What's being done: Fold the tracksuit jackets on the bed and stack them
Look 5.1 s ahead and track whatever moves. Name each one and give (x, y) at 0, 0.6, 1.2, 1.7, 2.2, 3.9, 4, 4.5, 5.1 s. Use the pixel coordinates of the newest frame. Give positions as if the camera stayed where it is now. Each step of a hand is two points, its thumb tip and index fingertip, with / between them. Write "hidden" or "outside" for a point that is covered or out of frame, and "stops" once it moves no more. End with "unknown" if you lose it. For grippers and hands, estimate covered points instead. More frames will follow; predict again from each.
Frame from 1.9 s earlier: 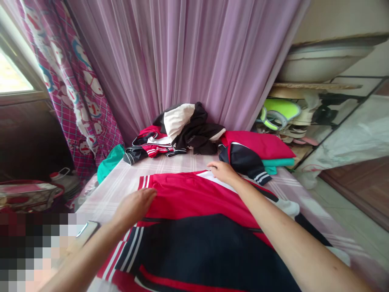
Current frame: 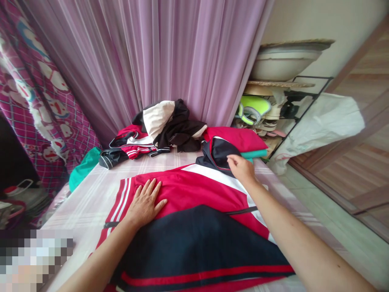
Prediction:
red, navy and white tracksuit jacket: (194, 221) (195, 220) (197, 220) (197, 217) (194, 216) (192, 233) (194, 244) (201, 277) (200, 243)
left hand: (165, 199)/(161, 183) (166, 199)/(161, 182) (150, 188)/(149, 176) (161, 180)/(160, 183) (135, 163)/(133, 166) (129, 206)/(142, 200) (132, 208)/(143, 202) (221, 249)/(208, 200) (185, 229)/(184, 216)
right hand: (229, 160)/(227, 157) (228, 133)/(229, 132) (231, 177)/(221, 171) (241, 167)/(239, 169) (240, 168)/(235, 166) unknown

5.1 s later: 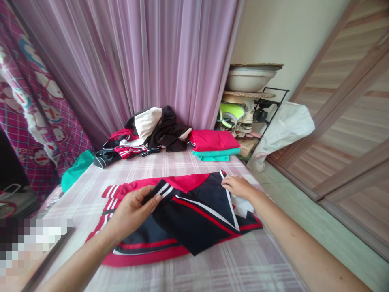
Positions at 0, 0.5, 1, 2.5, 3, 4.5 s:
red, navy and white tracksuit jacket: (179, 217) (175, 217) (173, 218) (178, 213) (173, 213) (178, 215)
left hand: (163, 196)/(165, 193) (129, 172)/(130, 169) (124, 188)/(119, 180) (156, 193)/(153, 181) (136, 209)/(133, 195) (135, 215)/(132, 200)
right hand: (223, 182)/(219, 185) (224, 191)/(221, 194) (215, 176)/(213, 177) (193, 201)/(192, 190) (195, 203)/(194, 191) (204, 207)/(202, 195)

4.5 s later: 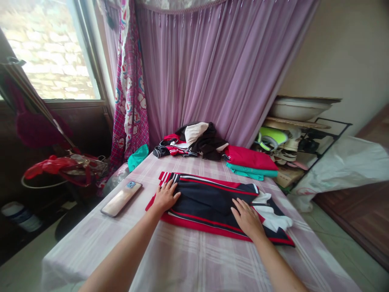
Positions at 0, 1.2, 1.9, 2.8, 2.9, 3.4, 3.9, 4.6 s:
red, navy and white tracksuit jacket: (210, 207) (208, 206) (216, 207) (217, 204) (223, 203) (233, 207) (233, 207) (209, 204)
left hand: (179, 193)/(177, 183) (176, 193)/(175, 183) (160, 174)/(158, 174) (174, 170)/(171, 170) (181, 166)/(179, 165) (229, 180)/(226, 178) (209, 173)/(205, 170) (184, 194)/(177, 194)
right hand: (233, 209)/(232, 200) (234, 207)/(232, 197) (171, 214)/(173, 207) (179, 203)/(176, 199) (188, 204)/(185, 200) (241, 221)/(250, 209) (224, 228)/(225, 213) (237, 179)/(228, 173)

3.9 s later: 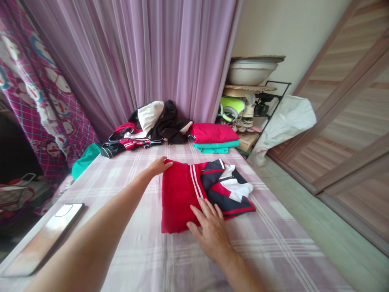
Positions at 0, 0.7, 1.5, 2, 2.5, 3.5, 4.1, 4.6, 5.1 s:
red, navy and white tracksuit jacket: (201, 193) (175, 199) (175, 203) (175, 202) (174, 200) (172, 202) (169, 197) stops
left hand: (172, 163)/(169, 159) (143, 200)/(135, 202) (148, 208)/(144, 206) (149, 196)/(149, 186) (173, 209)/(172, 193) (137, 239)/(147, 219) (131, 177)/(134, 187) (165, 178)/(166, 171) (156, 185)/(155, 176)
right hand: (192, 221)/(193, 203) (201, 162)/(193, 157) (199, 196)/(202, 196) (200, 193)/(202, 187) (182, 212)/(180, 196) (217, 225)/(204, 214) (197, 169)/(200, 163) (171, 175)/(170, 167) (178, 182)/(182, 174)

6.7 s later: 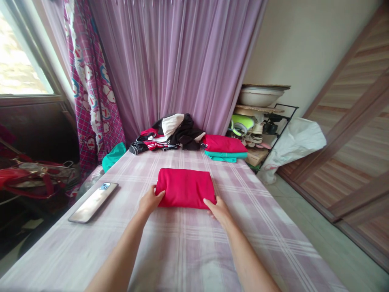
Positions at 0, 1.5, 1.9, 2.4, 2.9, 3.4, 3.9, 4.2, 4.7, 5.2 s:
red, navy and white tracksuit jacket: (185, 188) (222, 141) (225, 140) stops
red, navy and white tracksuit jacket: (151, 140) (151, 140) (151, 140) (151, 140) (152, 141) (155, 142) (168, 163) (169, 168) (171, 162) (172, 124)
right hand: (204, 198)/(207, 199) (239, 140)/(246, 136) (216, 168)/(217, 164) (207, 172)/(205, 169) (207, 172)/(205, 170) (207, 172)/(205, 169) (206, 174)/(203, 172) (206, 179)/(203, 177) stops

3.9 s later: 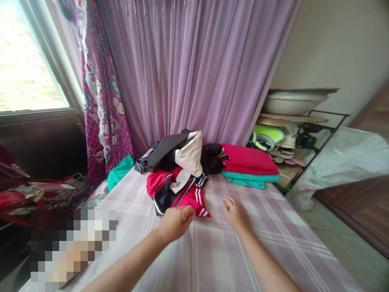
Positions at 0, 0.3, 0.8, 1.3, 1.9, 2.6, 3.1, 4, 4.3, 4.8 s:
red, navy and white tracksuit jacket: (177, 191) (178, 193) (181, 190) (183, 139) (185, 176) (196, 207) (214, 208) (201, 228) (196, 217) (174, 209)
left hand: (191, 214)/(194, 217) (162, 203)/(163, 182) (172, 196)/(172, 198) (161, 91)/(160, 88) (189, 201)/(190, 196) (170, 190)/(174, 184) (183, 192)/(183, 194) (173, 191)/(167, 188) (168, 203)/(164, 194) (153, 216)/(142, 233)
right hand: (225, 205)/(221, 200) (226, 213)/(221, 208) (227, 214)/(222, 209) (228, 212)/(221, 210) (230, 210)/(225, 204) (219, 226)/(216, 231) (263, 204)/(260, 205) (223, 233)/(215, 227) (215, 192)/(210, 193) (207, 186)/(207, 177)

